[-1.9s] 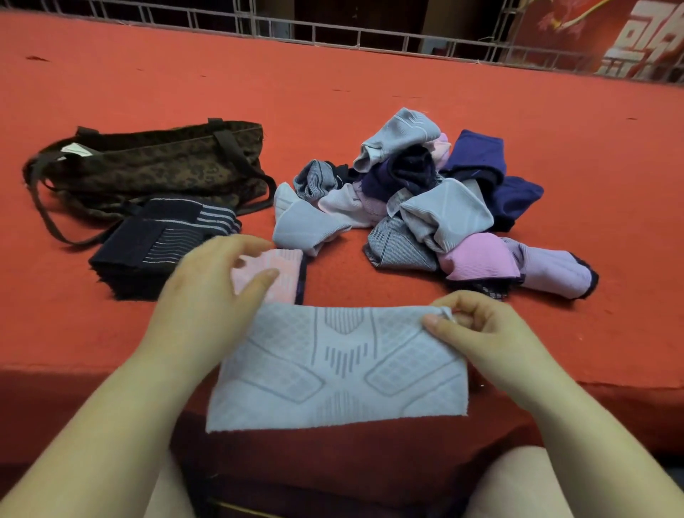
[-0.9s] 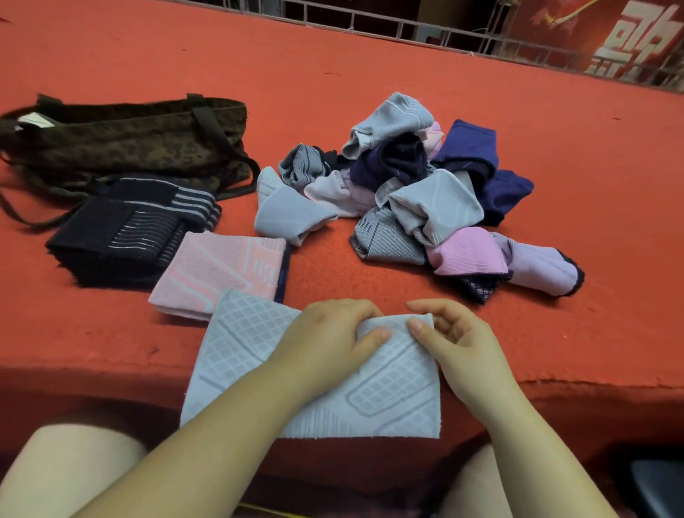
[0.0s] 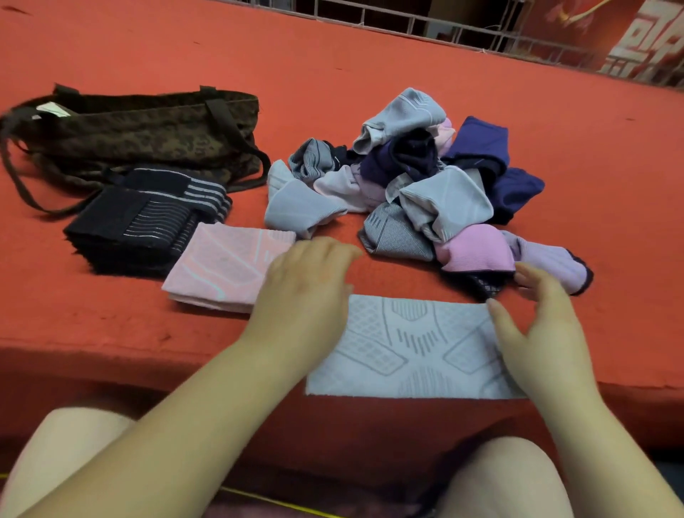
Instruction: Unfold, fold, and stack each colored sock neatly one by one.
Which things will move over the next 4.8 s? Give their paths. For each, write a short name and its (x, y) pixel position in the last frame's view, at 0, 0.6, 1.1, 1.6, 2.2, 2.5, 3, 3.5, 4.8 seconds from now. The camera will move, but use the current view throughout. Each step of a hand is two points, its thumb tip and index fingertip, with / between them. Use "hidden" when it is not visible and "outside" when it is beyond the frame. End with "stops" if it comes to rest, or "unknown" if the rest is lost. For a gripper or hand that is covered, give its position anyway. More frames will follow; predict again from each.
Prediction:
light grey patterned sock: (415, 348) (407, 352) (425, 353) (469, 329) (462, 348) (445, 339) (303, 282) (231, 249) (224, 251)
left hand: (346, 288)/(353, 261) (326, 414)/(339, 358) (352, 341)/(363, 333) (461, 377)/(447, 302) (455, 392)/(445, 356) (438, 301)/(450, 307) (272, 270)/(311, 256) (194, 240)/(190, 205) (280, 211)/(271, 205)
right hand: (492, 302)/(510, 266) (420, 347)/(428, 310) (343, 368)/(334, 359) (473, 330)/(516, 295) (485, 342)/(501, 344) (510, 313)/(436, 315) (344, 285)/(361, 266) (265, 247)/(304, 200) (305, 214)/(318, 196)

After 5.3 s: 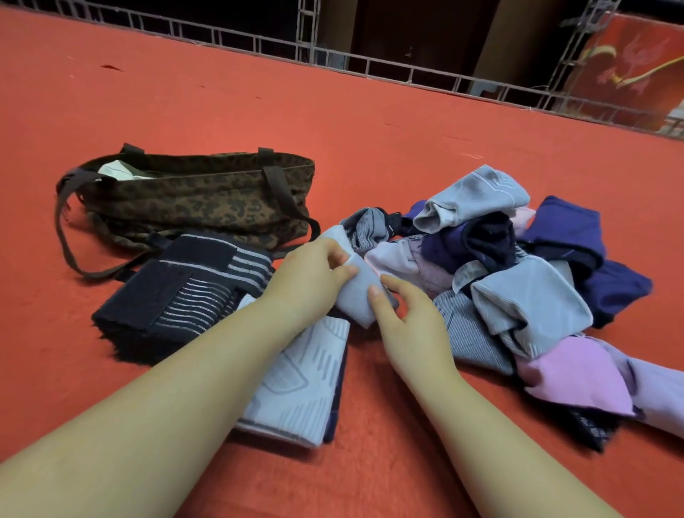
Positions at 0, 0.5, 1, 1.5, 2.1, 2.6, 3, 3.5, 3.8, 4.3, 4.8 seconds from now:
light grey patterned sock: (358, 283) (443, 328) (459, 476) outside (437, 454) (428, 413) (422, 460) (434, 463) (462, 476) (434, 451) (457, 475)
left hand: (354, 262)/(347, 267) (469, 304)/(442, 296) outside/(440, 452) outside/(459, 486) (420, 490)/(442, 480) (342, 443)/(364, 452) (399, 466)/(395, 435) (441, 514)/(439, 483) (469, 496)/(498, 469) (394, 460)/(426, 467) outside/(496, 429)
right hand: (366, 285)/(378, 272) (498, 325)/(488, 338) (544, 429)/(534, 448) (483, 490)/(480, 482) (556, 398)/(530, 409) (599, 365)/(584, 372) (523, 384)/(537, 412) (446, 517)/(443, 467) (506, 497)/(490, 476) (634, 429)/(631, 434) (526, 434)/(523, 416)

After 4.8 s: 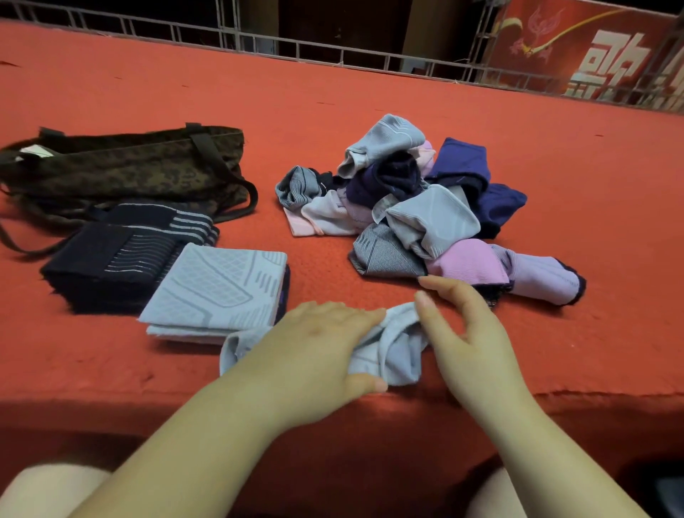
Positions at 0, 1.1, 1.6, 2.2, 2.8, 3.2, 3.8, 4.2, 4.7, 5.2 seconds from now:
light grey patterned sock: (379, 344) (375, 310) (370, 358) (346, 369) (388, 386) (386, 387) (433, 417) (400, 361) (388, 363) (407, 365)
left hand: (397, 373)/(397, 296) (376, 303)/(387, 288) (304, 327)/(324, 315) (286, 299)/(317, 296) (338, 381)/(329, 376) (333, 361)/(329, 342) (359, 329)/(327, 316) (387, 345)/(383, 319) (318, 417)/(324, 372) (303, 386)/(303, 356)
right hand: (414, 290)/(413, 280) (455, 285)/(445, 288) (468, 270)/(468, 292) (391, 356)/(433, 337) (431, 384)/(433, 360) (442, 369)/(441, 367) (499, 324)/(512, 320) (400, 343)/(397, 317) (417, 362)/(422, 320) (317, 387)/(306, 362)

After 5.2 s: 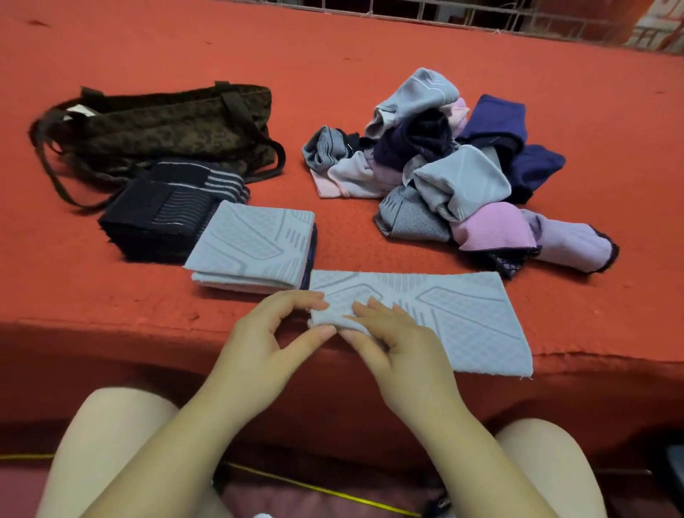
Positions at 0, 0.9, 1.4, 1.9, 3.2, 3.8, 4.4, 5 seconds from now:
light grey patterned sock: (427, 315) (455, 323) (457, 313) (340, 267) (264, 242) (246, 238) stops
light grey patterned sock: (462, 183) (462, 183) (462, 183) (462, 183) (462, 183) (462, 183) (462, 184) (422, 232)
left hand: (331, 329)/(331, 305) (453, 358)/(439, 326) (459, 282)/(479, 293) (318, 267)/(343, 248) (262, 239)/(258, 199) (365, 235)/(384, 211) (448, 184)/(438, 179) (381, 238)/(377, 208)
right hand: (343, 331)/(332, 312) (479, 320)/(511, 283) (478, 279)/(446, 299) (365, 276)/(368, 249) (270, 252)/(277, 215) (425, 240)/(437, 217) (490, 189)/(512, 175) (472, 228)/(498, 217)

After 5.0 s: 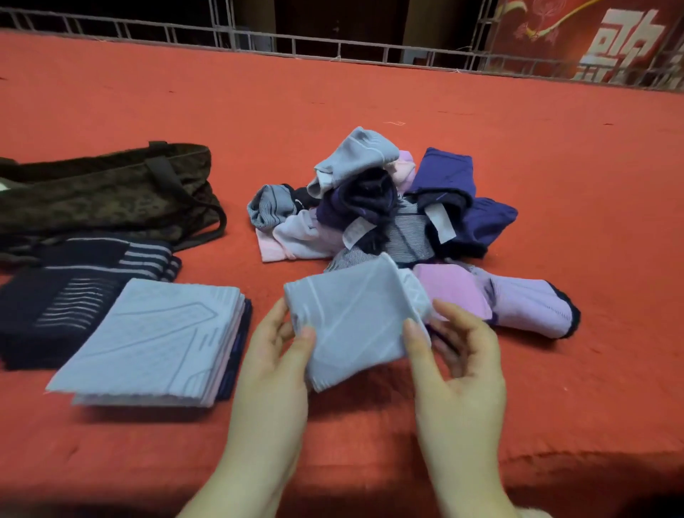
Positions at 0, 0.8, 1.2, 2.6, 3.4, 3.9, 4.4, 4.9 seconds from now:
light grey patterned sock: (356, 318) (312, 418) (299, 441) (275, 405) hidden hidden (339, 418) (349, 408)
left hand: (310, 326)/(307, 289) (322, 415)/(316, 352) (264, 380)/(298, 399) (173, 324)/(240, 332) unknown
right hand: (404, 322)/(434, 306) (332, 411)/(340, 397) (333, 405)/(316, 416) (391, 376)/(373, 382) unknown

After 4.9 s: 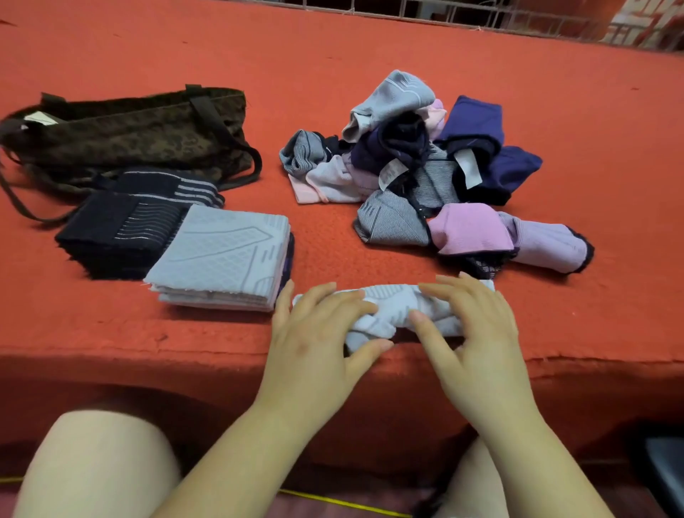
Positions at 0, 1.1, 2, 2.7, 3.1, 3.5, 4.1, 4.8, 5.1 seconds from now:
light grey patterned sock: (393, 312) (420, 330) (365, 315) (424, 319) (391, 340) (366, 339) (370, 350) (392, 335) (399, 322)
left hand: (390, 343)/(376, 315) (394, 319)/(377, 296) (319, 271)/(308, 276) (345, 313)/(357, 288) (333, 271)/(337, 267) (293, 303)/(340, 254) (320, 403)/(339, 343) (284, 310)/(298, 310) (298, 251)/(314, 233)
right hand: (415, 311)/(419, 289) (459, 286)/(454, 297) (376, 341)/(388, 308) (450, 265)/(456, 282) (426, 255)/(433, 251) (364, 323)/(368, 282) (384, 376)/(378, 323) (486, 334)/(480, 329) (496, 266)/(499, 255)

